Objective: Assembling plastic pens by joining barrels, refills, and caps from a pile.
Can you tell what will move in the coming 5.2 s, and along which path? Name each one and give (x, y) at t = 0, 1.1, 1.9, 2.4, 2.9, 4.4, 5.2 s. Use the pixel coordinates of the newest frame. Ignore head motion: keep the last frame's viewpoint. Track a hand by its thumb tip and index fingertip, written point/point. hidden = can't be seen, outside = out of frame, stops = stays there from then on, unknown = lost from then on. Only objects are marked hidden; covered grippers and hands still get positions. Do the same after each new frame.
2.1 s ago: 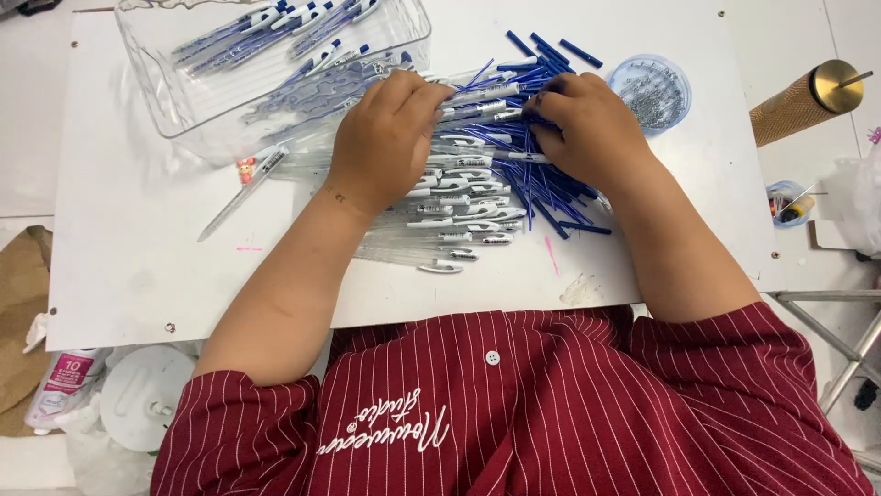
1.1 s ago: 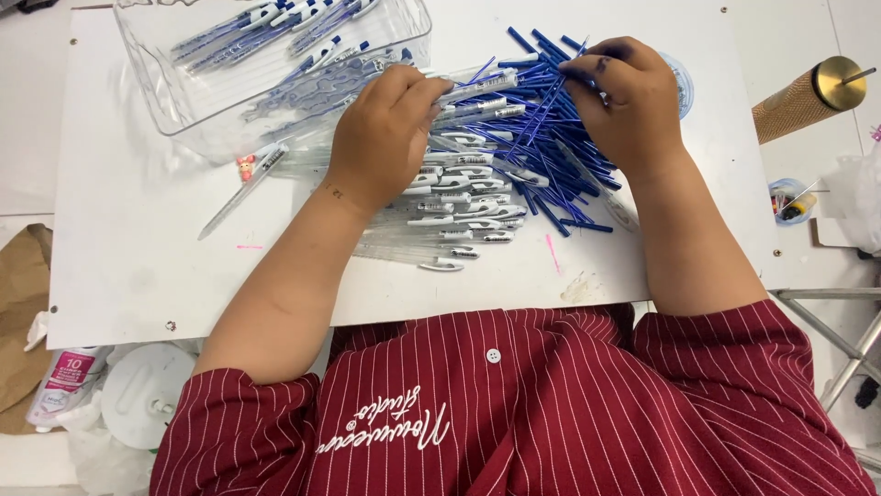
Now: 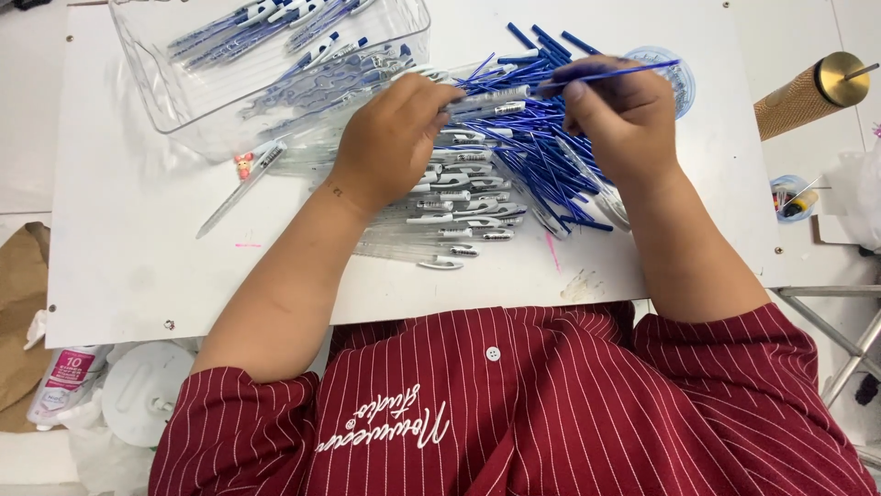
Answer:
clear pen barrel with white clip: (465, 105) (453, 86) (466, 96) (469, 112) (469, 116) (478, 108) (373, 34)
short blue plunger tube: hidden (577, 97) (554, 71) (547, 99) (521, 112) (548, 103) (437, 11)
left hand: (440, 116)/(458, 98) (435, 109)/(440, 84) (440, 115)/(455, 93) (440, 123)/(463, 105) (435, 127)/(474, 119) (447, 116)/(470, 111) (323, 57)/(361, 27)
right hand: (570, 85)/(557, 79) (563, 111)/(562, 93) (579, 79)/(557, 65) (548, 104)/(550, 96) (537, 115)/(520, 104) (555, 100)/(553, 97) (629, 53)/(614, 35)

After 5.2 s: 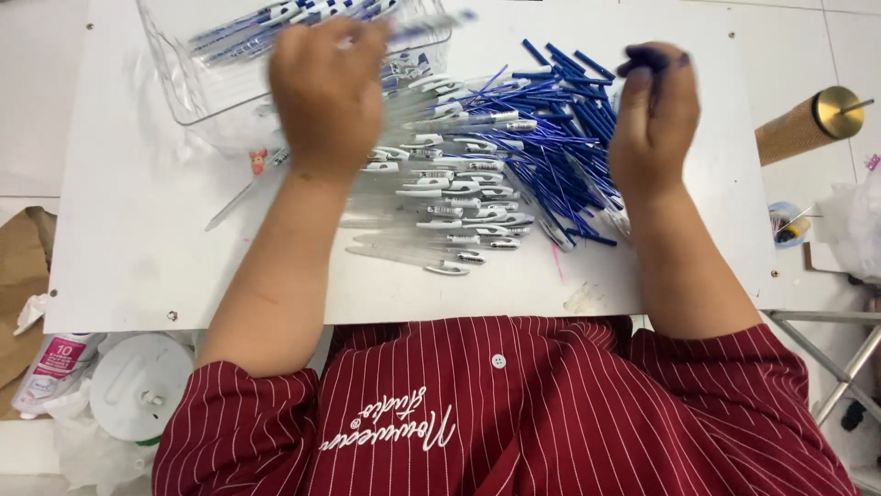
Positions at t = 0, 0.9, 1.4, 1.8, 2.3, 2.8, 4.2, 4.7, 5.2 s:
clear pen barrel with white clip: (392, 36) (276, 53) stops
clear pen barrel with white clip: hidden hidden hidden hidden (438, 91) (466, 97) (473, 69) (466, 67) (482, 82)
left hand: (345, 56)/(386, 28) (434, 124)/(433, 102) (433, 123)/(428, 109) (430, 120)/(430, 114) (422, 105)/(420, 107) (459, 112)/(444, 99) (494, 144)/(459, 143) (494, 149)/(461, 138) (497, 151)/(470, 134)
right hand: (644, 70)/(630, 52) (758, 28)/(732, 51) (648, 73)/(652, 65) (622, 94)/(620, 76) (617, 104)/(626, 89) (624, 88)/(630, 83) (513, 143)/(518, 128) (512, 145)/(516, 128) (515, 137)/(514, 126)

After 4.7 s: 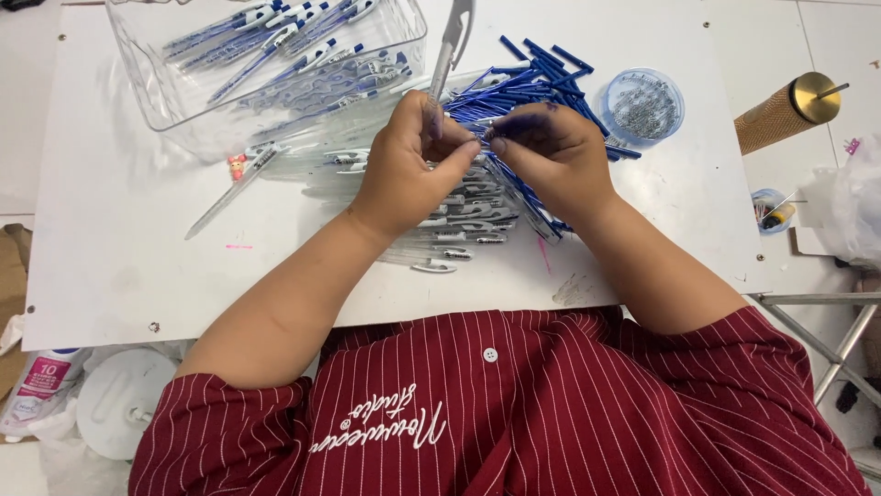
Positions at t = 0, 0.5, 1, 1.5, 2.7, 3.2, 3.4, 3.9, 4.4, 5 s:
clear pen barrel with white clip: (443, 69) (459, 83) (492, 113) (496, 120) (483, 115) (456, 89) (468, 98) (474, 105) (486, 121) (483, 114)
thin blue ink refill: hidden hidden hidden hidden hidden hidden (550, 101) (631, 58) (588, 74) (629, 59)
left hand: (475, 149)/(441, 139) (478, 151)/(450, 135) (481, 166)/(461, 150) (480, 167)/(462, 155) (459, 132)/(454, 132) (444, 123)/(438, 113) (447, 125)/(447, 112) (453, 129)/(455, 122) (460, 137)/(463, 131) (457, 133)/(461, 129)
right hand: (493, 145)/(496, 127) (497, 137)/(495, 127) (493, 152)/(488, 144) (494, 154)/(489, 144) (554, 95)/(551, 87) (529, 139)/(532, 127) (535, 114)/(535, 100) (638, 53)/(661, 46) (563, 93)/(591, 73) (634, 58)/(661, 51)

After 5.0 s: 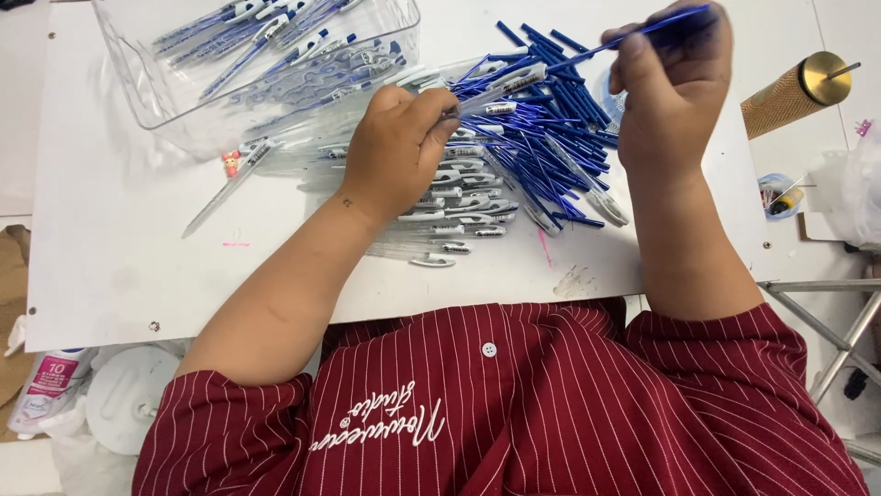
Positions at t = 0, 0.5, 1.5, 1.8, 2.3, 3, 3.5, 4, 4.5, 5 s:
clear pen barrel with white clip: (478, 101) (470, 92) (471, 96) (463, 99) (475, 108) (281, 63) hidden hidden hidden hidden
thin blue ink refill: (628, 39) (529, 66) hidden hidden hidden hidden hidden hidden hidden hidden
short blue plunger tube: hidden (564, 92) (578, 55) (558, 71) (548, 93) hidden hidden hidden hidden hidden
clear pen barrel with white clip: hidden hidden hidden hidden hidden hidden hidden (414, 104) (431, 103) (436, 106)
left hand: (452, 121)/(455, 117) (448, 120)/(448, 110) (447, 118)/(449, 111) (437, 114)/(439, 113) (433, 126)/(443, 122) (410, 104)/(412, 73) (408, 120)/(408, 109) (418, 113)/(412, 109) (426, 117)/(422, 111) (433, 113)/(433, 106)
right hand: (632, 38)/(661, 28) (546, 100)/(548, 69) (613, 44)/(627, 32) (577, 68)/(577, 62) (553, 88)/(551, 96) (607, 41)/(611, 30) (620, 87)/(629, 73) (617, 83)/(611, 72) (627, 80)/(624, 67) (643, 30)/(643, 27)

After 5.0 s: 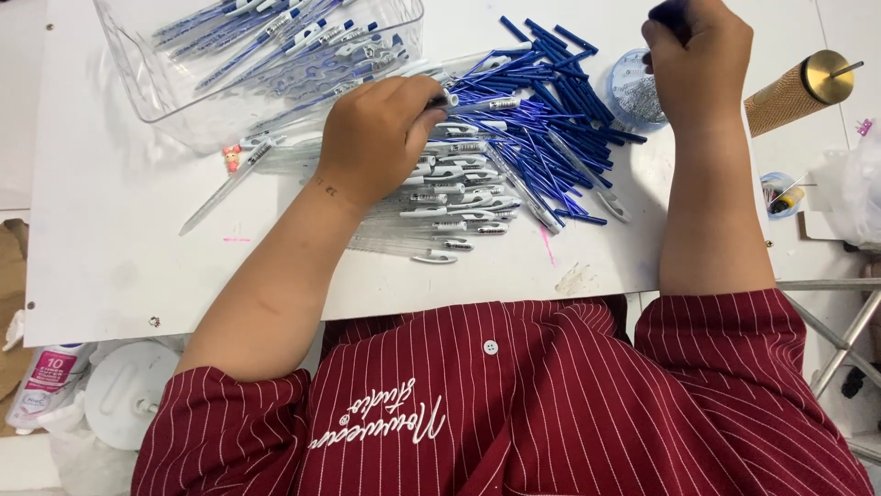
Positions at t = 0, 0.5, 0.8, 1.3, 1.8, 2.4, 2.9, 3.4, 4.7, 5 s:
clear pen barrel with white clip: (440, 102) (455, 127) (461, 132) (447, 117) (445, 116) (445, 116) (451, 133) (445, 109) (454, 132) (462, 133)
short blue plunger tube: hidden hidden hidden hidden hidden hidden hidden (568, 97) (519, 125) (512, 126)
left hand: (437, 109)/(437, 101) (464, 134)/(466, 116) (471, 138)/(470, 125) (464, 126)/(462, 103) (461, 123)/(459, 104) (459, 123)/(458, 104) (469, 132)/(464, 121) (462, 114)/(460, 99) (465, 136)/(475, 116) (477, 149)/(484, 110)
right hand: (649, 26)/(650, 24) (507, 132)/(507, 115) (502, 130)/(505, 111) (510, 117)/(516, 104) (523, 105)/(523, 100) (530, 111)/(520, 106) (546, 138)/(530, 67) (555, 101)/(555, 93) (502, 123)/(508, 122) (504, 137)/(501, 109)

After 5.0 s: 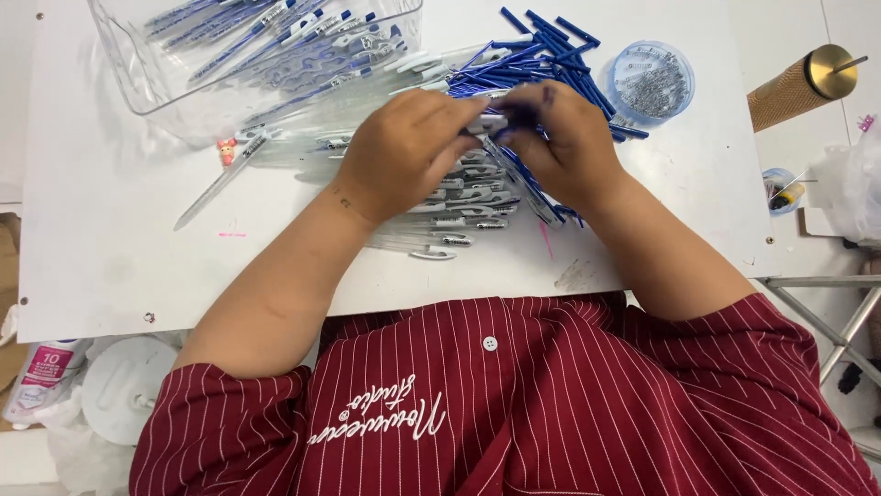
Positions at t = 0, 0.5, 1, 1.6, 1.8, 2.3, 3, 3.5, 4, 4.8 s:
clear pen barrel with white clip: (461, 127) (455, 120) (458, 130) (452, 127) (469, 101) (466, 101) hidden hidden hidden hidden
short blue plunger tube: (512, 120) (507, 114) (508, 126) (513, 119) (545, 82) (540, 86) hidden hidden hidden hidden
left hand: (477, 143)/(484, 103) (473, 134)/(476, 99) (479, 142)/(480, 119) (484, 140)/(478, 95) (464, 114)/(465, 94) (460, 115)/(463, 103) (295, 60)/(316, 25) (398, 83)/(399, 68) (396, 90)/(394, 73) (389, 88)/(397, 72)
right hand: (504, 131)/(501, 102) (521, 107)/(515, 102) (512, 117)/(507, 123) (513, 102)/(509, 130) (547, 74)/(537, 93) (548, 82)/(537, 96) (610, 30)/(597, 21) (616, 21)/(617, 26) (623, 75)/(638, 81) (650, 80)/(635, 72)

